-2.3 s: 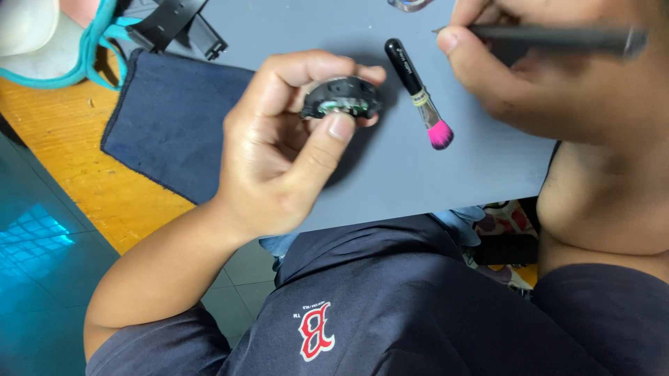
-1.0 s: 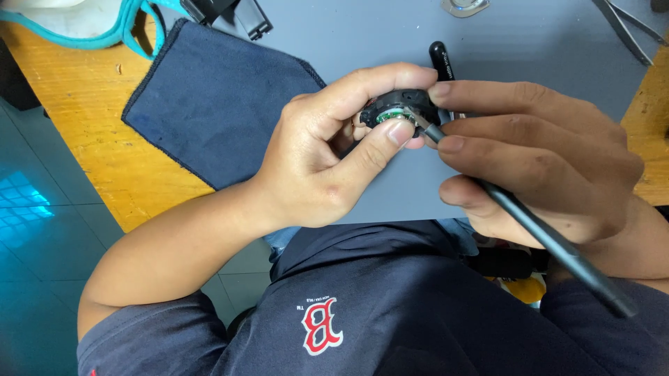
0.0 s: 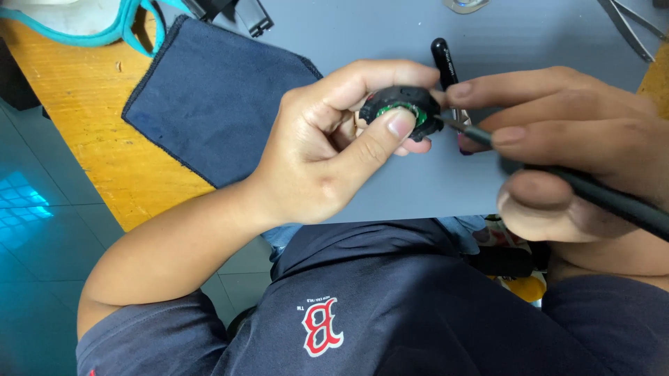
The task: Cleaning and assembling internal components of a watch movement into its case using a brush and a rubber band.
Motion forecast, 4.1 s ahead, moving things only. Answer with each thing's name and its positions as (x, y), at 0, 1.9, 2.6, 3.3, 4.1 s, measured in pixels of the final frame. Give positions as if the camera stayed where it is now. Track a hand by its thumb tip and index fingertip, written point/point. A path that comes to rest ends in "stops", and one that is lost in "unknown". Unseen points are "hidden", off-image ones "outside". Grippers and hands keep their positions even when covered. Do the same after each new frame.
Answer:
black watch case with green movement: (401, 112) (399, 153) (397, 129) (407, 80) (415, 60)
dark precision screwdriver: (559, 175) (558, 1) stops
silver metal watch back cover: (466, 5) (466, 5) (466, 5) outside outside
left hand: (404, 121)/(426, 77) (421, 151)/(435, 125) (417, 136)/(427, 110) (416, 111)/(425, 45) (329, 22)/(419, 17)

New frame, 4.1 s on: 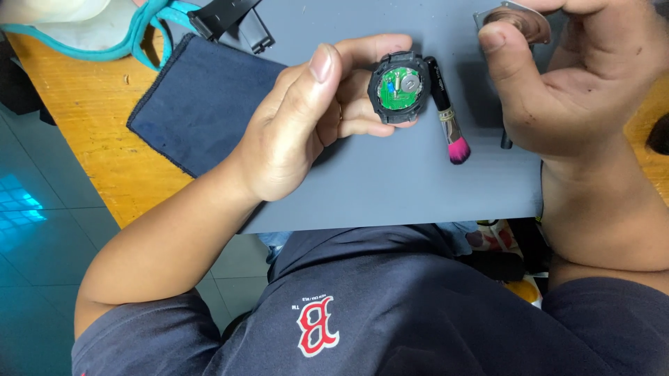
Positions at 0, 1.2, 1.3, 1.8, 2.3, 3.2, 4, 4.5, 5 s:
black watch case with green movement: (399, 88) (407, 99) (407, 101) (404, 92) (380, 71) (372, 54) stops
silver metal watch back cover: (512, 23) (487, 52) (486, 52) (444, 90) (483, 59) (383, 192) hidden hidden hidden
dark blue cleaning cloth: (201, 104) (201, 104) (201, 104) (201, 104) (201, 104) (291, 186) (472, 119) (407, 116) (388, 105)
left hand: (325, 58)/(405, 45) (364, 79)/(416, 59) (365, 80)/(415, 59) (388, 109)/(409, 51) (386, 126)/(379, 49) (300, 290)/(302, 282) (465, 221)/(489, 177) (414, 182)/(402, 154) (390, 166)/(384, 160)
right hand: (495, 17)/(522, 20) (489, 51)/(498, 57) (488, 50)/(502, 58) (462, 100)/(466, 91) (497, 55)/(506, 65) (385, 202)/(398, 206) (471, 159)/(551, 187) (435, 216)/(458, 165) (405, 216)/(423, 159)

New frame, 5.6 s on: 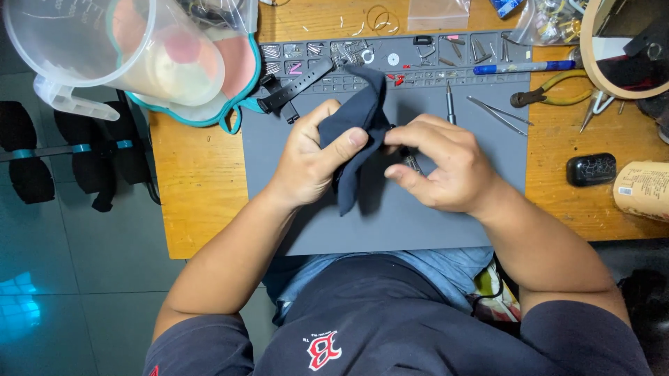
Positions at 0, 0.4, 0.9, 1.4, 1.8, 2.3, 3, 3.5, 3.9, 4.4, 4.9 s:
silver metal watch back cover: hidden hidden (381, 147) (395, 139) (407, 133) (423, 125) hidden hidden hidden hidden hidden
dark blue cleaning cloth: (355, 134) (382, 164) (406, 164) (403, 169) (425, 145) (431, 147) (437, 162) (422, 162) (425, 164) (437, 141) (416, 154)
left hand: (361, 132)/(343, 137) (357, 144)/(382, 138) (366, 143)/(347, 166) (391, 171)/(368, 183) (386, 160)/(374, 160) (379, 157)/(375, 133) (382, 158)/(381, 154) (382, 154)/(380, 156) (378, 149)/(377, 147) (377, 151)/(376, 152) (386, 150)/(384, 134)
right hand: (391, 166)/(389, 133) (406, 144)/(382, 120) (410, 162)/(398, 149) (407, 143)/(398, 150) (430, 117)/(422, 123) (438, 112)/(421, 137) (423, 137)/(408, 142) (405, 145)/(402, 134) (406, 147)/(400, 133) (447, 104)/(424, 136) (405, 132)/(412, 128)

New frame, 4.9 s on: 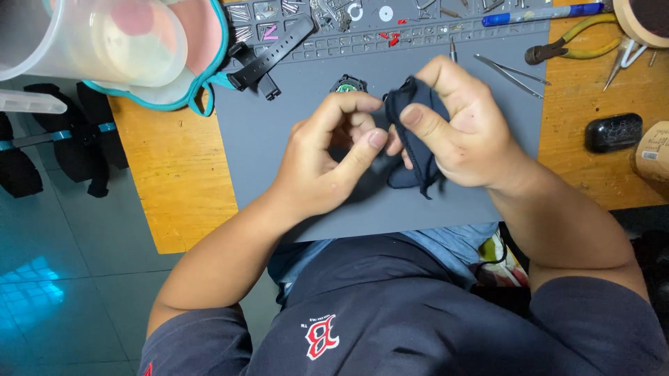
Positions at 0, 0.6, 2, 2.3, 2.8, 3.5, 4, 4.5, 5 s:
black watch case with green movement: (348, 87) (348, 87) (344, 89) (360, 99) (372, 99) (382, 98) (377, 99) (388, 107) (386, 112)
silver metal watch back cover: hidden (348, 93) (345, 90) (361, 105) (374, 106) (387, 102) (380, 104) (386, 113) (384, 117)
dark blue cleaning cloth: (416, 134) (578, 90) (518, 89) stops
left hand: (379, 133)/(377, 113) (334, 101)/(334, 97) (347, 93)/(330, 66) (363, 110)/(350, 95) (377, 114)/(367, 92) (355, 110)/(373, 82) (378, 114)/(372, 85) (387, 114)/(390, 89) (385, 117)/(385, 94)
right hand: (402, 109)/(410, 102) (558, 76)/(583, 52) (391, 116)/(391, 113) (383, 117)/(389, 98) (375, 110)/(385, 96) (387, 113)/(395, 83) (383, 113)/(388, 87) (394, 119)/(395, 83) (391, 125)/(398, 83)

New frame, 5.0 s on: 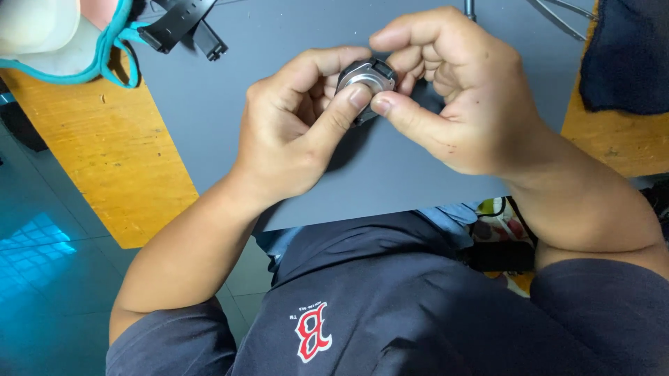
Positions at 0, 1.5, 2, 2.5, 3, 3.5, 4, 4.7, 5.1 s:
black watch case with green movement: (366, 86) (359, 93) (390, 119) (361, 93) (339, 87) (325, 71) (348, 99) (359, 120) (335, 64)
silver metal watch back cover: (364, 90) (358, 94) (386, 129) (360, 97) (337, 92) (325, 77) (344, 88) (360, 111) (336, 73)
yellow rubber band: hidden hidden hidden hidden hidden (399, 18) outside (382, 62) (389, 56)
left hand: (364, 93)/(365, 54) (367, 97)/(369, 83) (391, 134)/(395, 105) (366, 103)/(368, 95) (345, 97)/(344, 93) (328, 82)/(332, 60) (351, 109)/(360, 72) (341, 126)/(380, 94) (340, 73)/(349, 39)
right hand: (374, 100)/(382, 38) (361, 124)/(365, 61) unknown

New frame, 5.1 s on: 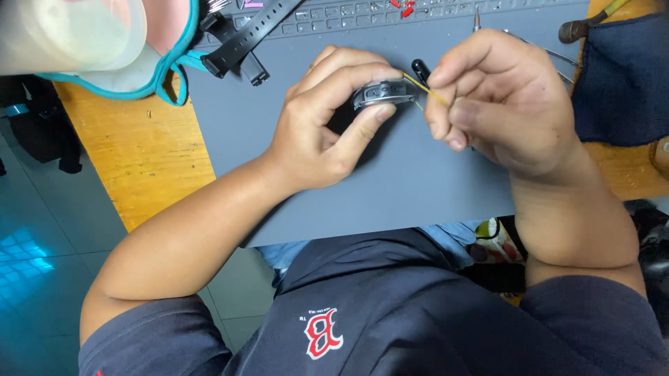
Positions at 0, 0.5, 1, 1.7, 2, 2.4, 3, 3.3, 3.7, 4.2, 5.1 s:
black watch case with green movement: (385, 94) (388, 106) (387, 83) (389, 108) (392, 110) (396, 129) (341, 47) (346, 46) (357, 59) (336, 45) (397, 133)
silver metal watch back cover: (385, 101) (388, 112) (388, 90) (389, 111) (393, 114) (396, 133) (338, 46) (345, 45) (359, 59) (335, 43) (397, 136)
yellow rubber band: (423, 90) (401, 85) (416, 77) (411, 93) (402, 116) (404, 131) (348, 77) (354, 85) (370, 84) (354, 90) (416, 115)
left hand: (388, 102)/(397, 75) (390, 119)/(395, 92) (389, 103)/(388, 72) (386, 115)/(397, 107) (397, 118)/(414, 53) (398, 137)/(423, 108) (327, 51)/(342, 18) (336, 50)/(343, 28) (353, 66)/(358, 36) (325, 42)/(324, 39) (391, 139)/(398, 114)
right hand: (449, 108)/(437, 77) (404, 107)/(404, 87) (406, 90)/(417, 63) (435, 167)/(444, 64) (425, 181)/(418, 105) (423, 186)/(416, 118) (373, 136)/(375, 107) (370, 141)/(361, 149) (380, 101)/(382, 113) (380, 123)/(378, 145) (440, 82)/(463, 108)

